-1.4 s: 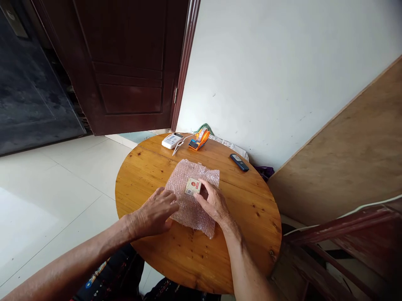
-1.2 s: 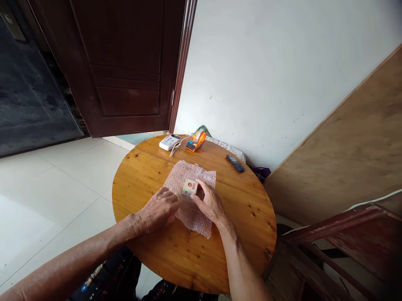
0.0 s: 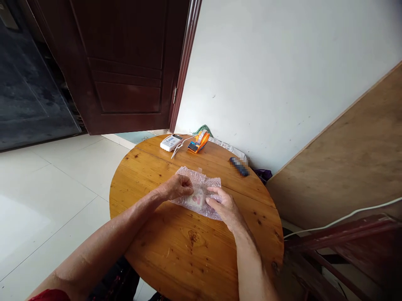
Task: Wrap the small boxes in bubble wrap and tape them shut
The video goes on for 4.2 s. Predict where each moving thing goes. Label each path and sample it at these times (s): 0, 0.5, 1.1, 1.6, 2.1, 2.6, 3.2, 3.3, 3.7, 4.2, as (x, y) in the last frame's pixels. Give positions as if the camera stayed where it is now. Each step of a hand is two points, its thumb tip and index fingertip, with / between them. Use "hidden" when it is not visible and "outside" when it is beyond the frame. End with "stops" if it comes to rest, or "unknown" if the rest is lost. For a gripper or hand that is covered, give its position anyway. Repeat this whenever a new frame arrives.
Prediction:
pink bubble wrap sheet: (198, 193) (195, 190) (193, 189) (196, 188) (202, 188) (206, 195) (204, 193) (203, 193) (199, 187) (197, 186)
left hand: (192, 191)/(189, 191) (190, 190)/(188, 191) (170, 190)/(165, 184) (179, 192)/(177, 194) (190, 204)/(196, 205) (192, 198)/(196, 199) (192, 202)/(199, 199) (193, 202)/(199, 199) (197, 199)/(198, 201) (194, 198)/(195, 189)
right hand: (207, 197)/(206, 190) (194, 198)/(191, 198) (184, 202)/(184, 194) (185, 202)/(186, 198) (197, 201)/(194, 188) (219, 195)/(223, 190) (211, 199)/(217, 188) (209, 196)/(214, 186) (200, 191)/(202, 184) (197, 205)/(195, 184)

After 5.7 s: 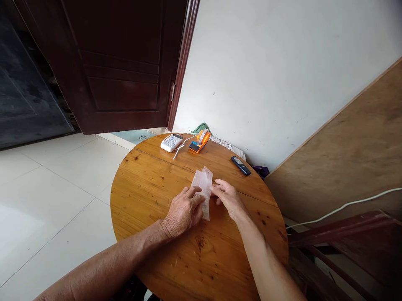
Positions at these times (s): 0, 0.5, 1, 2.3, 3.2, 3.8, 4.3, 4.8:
pink bubble wrap sheet: (202, 191) (201, 191) (203, 195) (200, 202) (201, 202) (196, 203) stops
left hand: (195, 204)/(204, 201) (195, 206)/(203, 200) (196, 204)/(196, 188) (199, 205)/(199, 187) (200, 203)/(198, 182) (195, 197)/(193, 182) (193, 198)/(194, 188) (194, 201)/(195, 193)
right hand: (210, 186)/(211, 180) (200, 184)/(201, 182) (204, 192)/(201, 191) (204, 195)/(202, 200) (204, 185)/(203, 189) (202, 190)/(198, 195) (201, 186)/(197, 190) (202, 191)/(198, 192)

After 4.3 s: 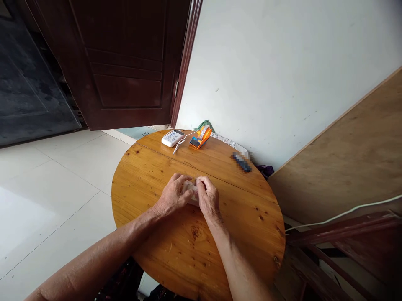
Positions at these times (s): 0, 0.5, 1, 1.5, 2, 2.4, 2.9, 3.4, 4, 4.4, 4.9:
left hand: (190, 190)/(192, 180) (191, 193)/(193, 186) (194, 193)/(193, 184) (191, 193)/(193, 192) (190, 192)/(193, 191) (190, 193)/(194, 191) (170, 169)/(172, 168) (175, 173)/(175, 172) (189, 191)/(189, 184) (191, 191)/(192, 183) (192, 191)/(192, 183)
right hand: (198, 179)/(194, 183) (199, 184)/(195, 185) (200, 190)/(194, 191) (201, 192)/(194, 193) (204, 190)/(200, 194) (199, 194)/(193, 194) (216, 181)/(213, 182) (204, 187)/(205, 176) (199, 176)/(200, 170) (200, 176)/(200, 170) (199, 190)/(192, 185)

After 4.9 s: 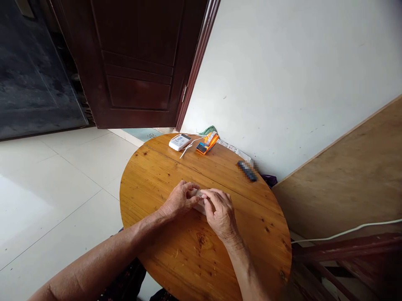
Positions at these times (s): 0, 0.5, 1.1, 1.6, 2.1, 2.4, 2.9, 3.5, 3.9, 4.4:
left hand: (199, 198)/(199, 189) (197, 195)/(197, 185) (197, 196)/(200, 188) (197, 196)/(199, 187) (192, 190)/(193, 183) (185, 184)/(186, 180) (192, 189)/(192, 185) (199, 196)/(199, 190) (197, 195)/(198, 190) (184, 182)/(184, 177)
right hand: (207, 197)/(200, 191) (211, 200)/(209, 188) (202, 204)/(201, 186) (200, 203)/(200, 192) (201, 206)/(203, 189) (210, 201)/(212, 187) (204, 196)/(204, 186) (206, 200)/(200, 197) (205, 202)/(199, 196) (213, 199)/(213, 192)

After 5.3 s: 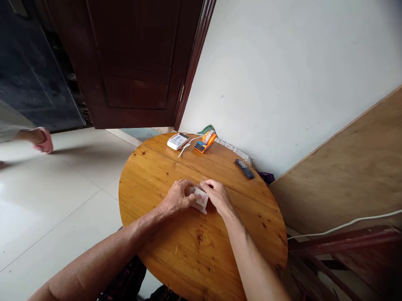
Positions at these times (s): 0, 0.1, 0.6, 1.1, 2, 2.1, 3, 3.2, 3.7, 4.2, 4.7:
small cream box with red print: (199, 198) (200, 200) (201, 205) (201, 211) (199, 199) stops
pink bubble wrap sheet: (199, 199) (200, 198) (203, 198) (202, 200) (203, 197) (202, 194) (203, 193) (204, 193) (203, 192) (203, 191) (199, 197)
left hand: (195, 196)/(195, 187) (196, 195)/(195, 187) (199, 192)/(198, 191) (196, 185)/(192, 191) (183, 181)/(181, 180) (184, 183)/(184, 176) (194, 181)/(195, 178) (198, 185)/(200, 180) (186, 180)/(185, 173) (200, 192)/(192, 201) (200, 218)/(198, 226)
right hand: (201, 181)/(201, 187) (201, 179)/(201, 184) (221, 164)/(220, 167) (216, 188)/(217, 182) (229, 189)/(225, 194) (224, 191)/(222, 191) unknown

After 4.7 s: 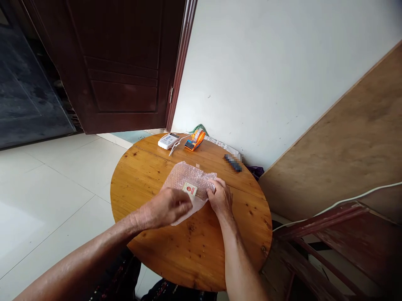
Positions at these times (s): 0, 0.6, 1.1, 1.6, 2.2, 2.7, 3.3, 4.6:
small cream box with red print: (190, 190) (191, 191) (234, 188) (234, 189) (234, 189) (234, 190) (212, 180) (191, 190)
pink bubble wrap sheet: (189, 191) (189, 201) stops
left hand: (188, 207)/(186, 215) (193, 222)/(185, 180) (194, 226)/(184, 186) (193, 224)/(185, 190) (190, 217)/(193, 197) (195, 222)/(196, 198) (178, 199)/(184, 177) (177, 197)/(186, 183)
right hand: (210, 189)/(207, 180) (189, 198)/(191, 186) (231, 188)/(241, 187) (197, 191)/(196, 184) (200, 192)/(198, 183) (232, 188)/(242, 179) (211, 186)/(217, 174) (191, 198)/(190, 185)

